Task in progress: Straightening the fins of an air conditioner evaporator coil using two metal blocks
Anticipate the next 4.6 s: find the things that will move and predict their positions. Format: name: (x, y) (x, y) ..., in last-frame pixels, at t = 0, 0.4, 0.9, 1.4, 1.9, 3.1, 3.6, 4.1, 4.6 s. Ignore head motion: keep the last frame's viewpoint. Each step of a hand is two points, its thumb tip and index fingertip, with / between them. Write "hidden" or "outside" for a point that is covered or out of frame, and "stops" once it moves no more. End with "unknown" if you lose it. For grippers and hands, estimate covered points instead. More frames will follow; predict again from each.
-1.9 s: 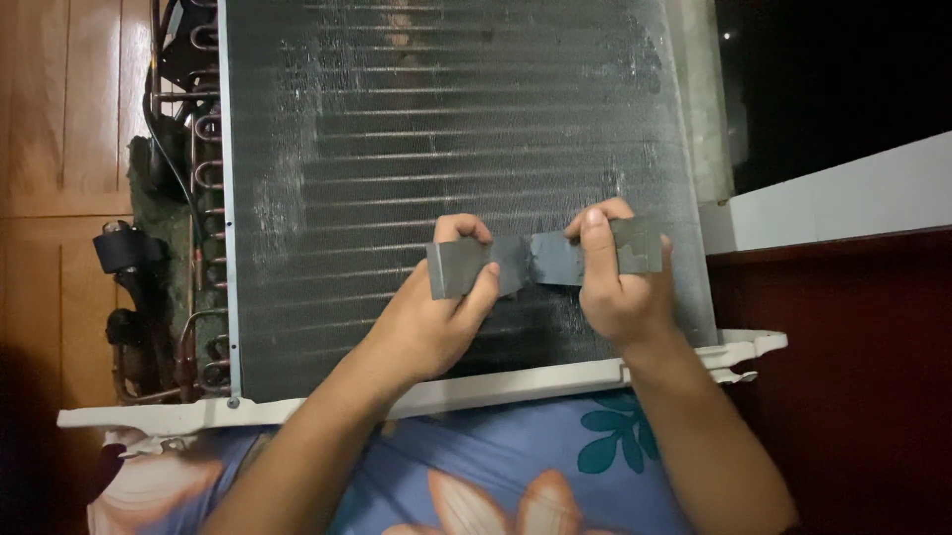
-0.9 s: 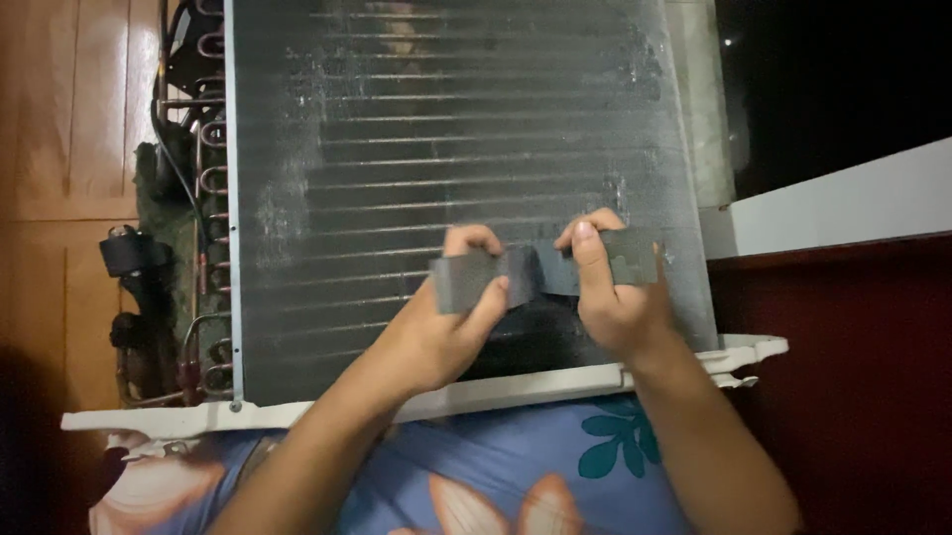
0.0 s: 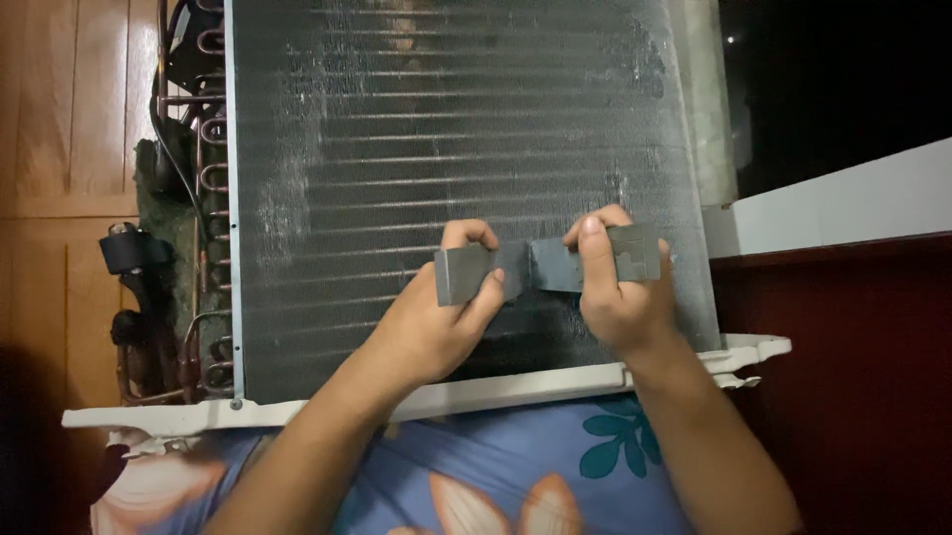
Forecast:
flat gray metal block: (479, 273) (484, 275) (485, 277) (458, 265) (469, 269) (457, 266) (464, 267) (465, 269) (474, 273)
left hand: (493, 275)/(492, 248) (495, 275)/(494, 248) (502, 278)/(500, 251) (476, 263)/(474, 235) (485, 274)/(485, 247) (478, 267)/(476, 238) (480, 266)/(477, 239) (480, 267)/(480, 240) (487, 273)/(489, 249)

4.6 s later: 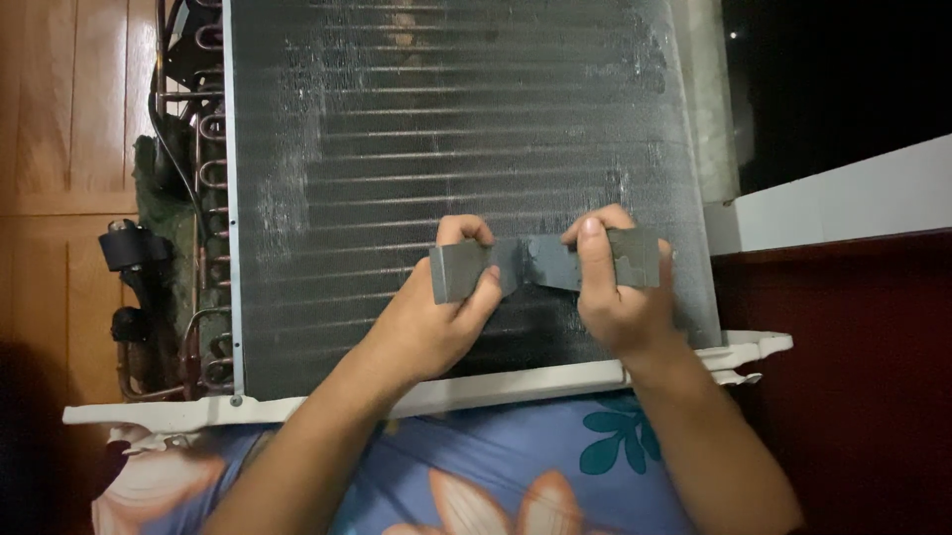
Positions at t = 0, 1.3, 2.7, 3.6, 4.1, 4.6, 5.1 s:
flat gray metal block: (474, 270) (477, 274) (475, 270) (450, 255) (474, 271) (478, 274) (481, 278)
flat gray metal block with white patch: (597, 260) (572, 285) (590, 267) (605, 259) (595, 262) (588, 274) (595, 266)
right hand: (596, 218)/(570, 247) (553, 251)/(541, 270) (586, 225)/(562, 249) (620, 217)/(589, 240) (589, 218)/(567, 247) (585, 234)/(563, 256) (579, 227)/(554, 245)

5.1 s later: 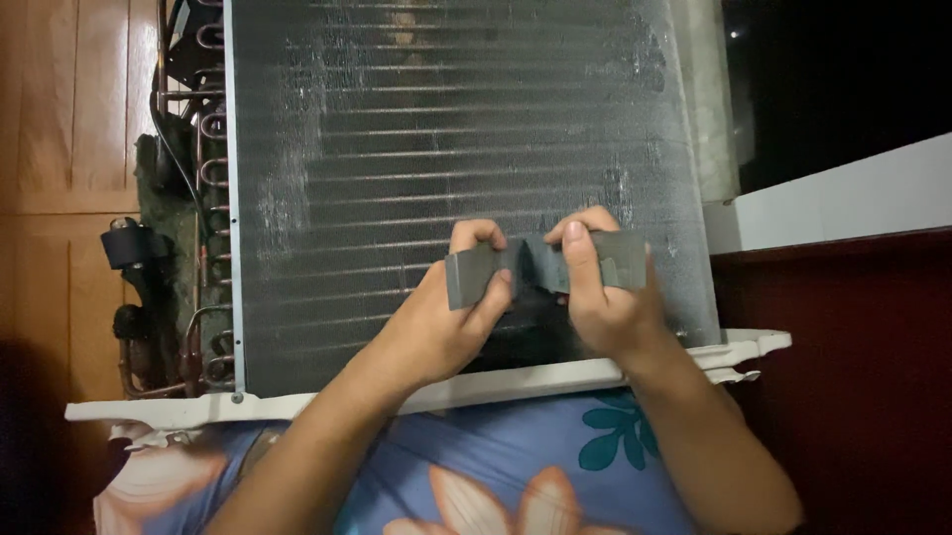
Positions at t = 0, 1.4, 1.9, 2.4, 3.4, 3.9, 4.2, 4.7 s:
flat gray metal block: (482, 275) (478, 272) (481, 270) (478, 256) (497, 253) (468, 245) (480, 259) (486, 261)
flat gray metal block with white patch: (595, 263) (596, 258) (589, 253) (584, 239) (584, 237) (634, 233) (598, 240) (595, 242)
left hand: (498, 275)/(498, 250) (494, 271)/(496, 247) (502, 269)/(499, 242) (498, 256)/(493, 232) (516, 255)/(518, 233) (492, 243)/(496, 221) (501, 254)/(502, 232) (506, 261)/(508, 241)
right hand: (580, 225)/(555, 243) (595, 219)/(571, 245) (578, 213)/(559, 233) (554, 224)/(549, 233) (558, 233)/(535, 231) (601, 216)/(581, 226) (573, 227)/(556, 236) (569, 230)/(550, 237)

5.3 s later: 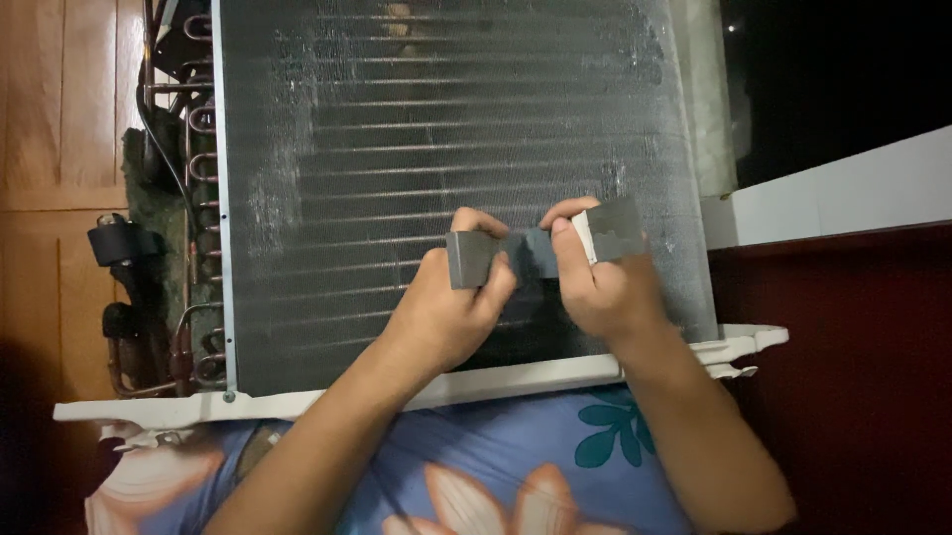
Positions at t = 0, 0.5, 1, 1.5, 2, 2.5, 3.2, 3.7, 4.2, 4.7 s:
flat gray metal block with white patch: (592, 238) (570, 245) (577, 236) (576, 234) (615, 232) (592, 235) (575, 244) (579, 233) (583, 234) (609, 227)
left hand: (500, 259)/(503, 237) (501, 255)/(503, 236) (500, 252)/(502, 233) (514, 251)/(519, 234) (491, 240)/(499, 220) (506, 254)/(510, 234) (506, 255)/(514, 236) (506, 247)/(509, 227) (517, 257)/(524, 237) (492, 239)/(494, 218)
right hand: (567, 222)/(545, 230) (555, 232)/(539, 235) (557, 232)/(538, 233) (551, 231)/(531, 228) (588, 211)/(563, 224) (567, 223)/(550, 230) (557, 230)/(542, 231) (560, 221)/(543, 223) (557, 225)/(536, 229) (584, 216)/(564, 231)

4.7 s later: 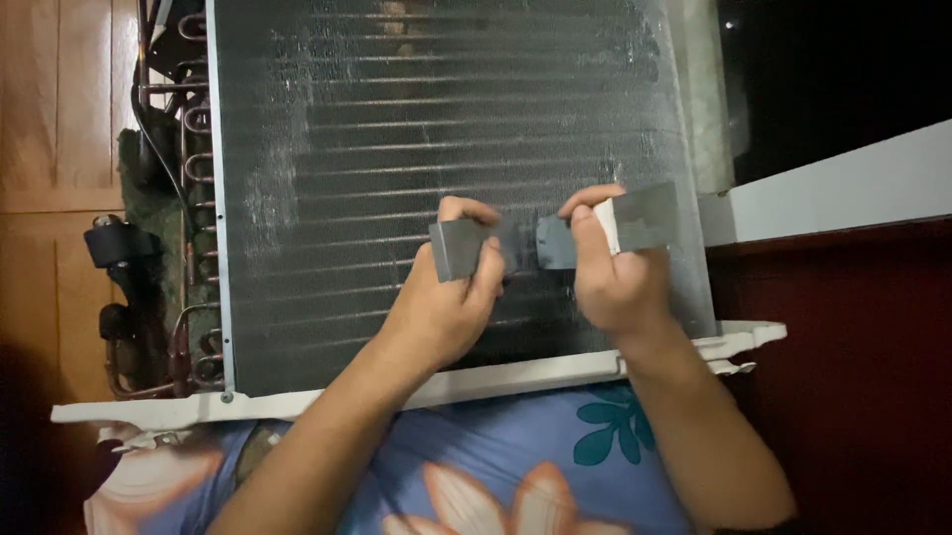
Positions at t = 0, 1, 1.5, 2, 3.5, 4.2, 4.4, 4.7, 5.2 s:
flat gray metal block: (470, 248) (486, 258) (460, 246) (471, 258) (483, 255) (467, 248) (474, 253) (477, 250) (482, 255)
flat gray metal block with white patch: (608, 227) (561, 245) (614, 236) (589, 235) (576, 240) (596, 233) (587, 234) (588, 235) (570, 247)
left hand: (491, 240)/(493, 219) (511, 258)/(513, 238) (489, 241)/(494, 218) (490, 252)/(496, 234) (507, 252)/(509, 234) (489, 244)/(492, 222) (495, 248)/(500, 229) (495, 244)/(500, 228) (507, 254)/(509, 234)
right hand: (583, 217)/(564, 232) (545, 234)/(534, 235) (590, 206)/(565, 218) (562, 220)/(543, 229) (554, 233)/(537, 234) (569, 219)/(553, 232) (560, 224)/(543, 230) (565, 221)/(545, 229) (549, 234)/(536, 234)

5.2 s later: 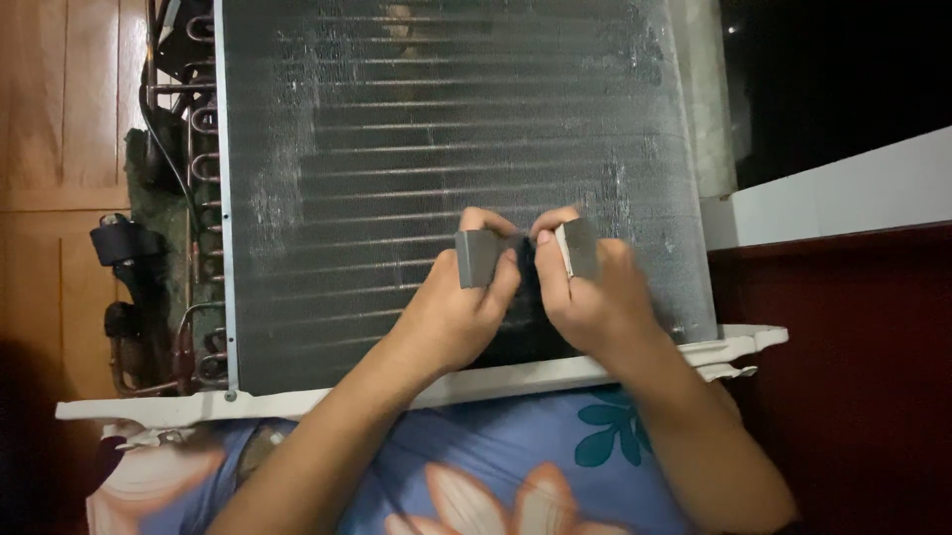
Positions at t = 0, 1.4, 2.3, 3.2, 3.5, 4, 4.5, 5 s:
flat gray metal block with white patch: (570, 250) (592, 237) (587, 241) (583, 239) (579, 238) (616, 230) (585, 237) (583, 241)
left hand: (507, 256)/(510, 236) (508, 259)/(508, 237) (506, 262)/(508, 240) (506, 259)/(506, 238) (509, 260)/(511, 239) (490, 246)/(495, 227) (486, 246)/(495, 229) (495, 250)/(500, 232)
right hand: (549, 237)/(536, 236) (568, 224)/(552, 232) (565, 233)/(549, 236) (562, 229)/(546, 235) (560, 230)/(545, 234) (585, 214)/(566, 223) (557, 231)/(542, 234) (556, 229)/(543, 234)

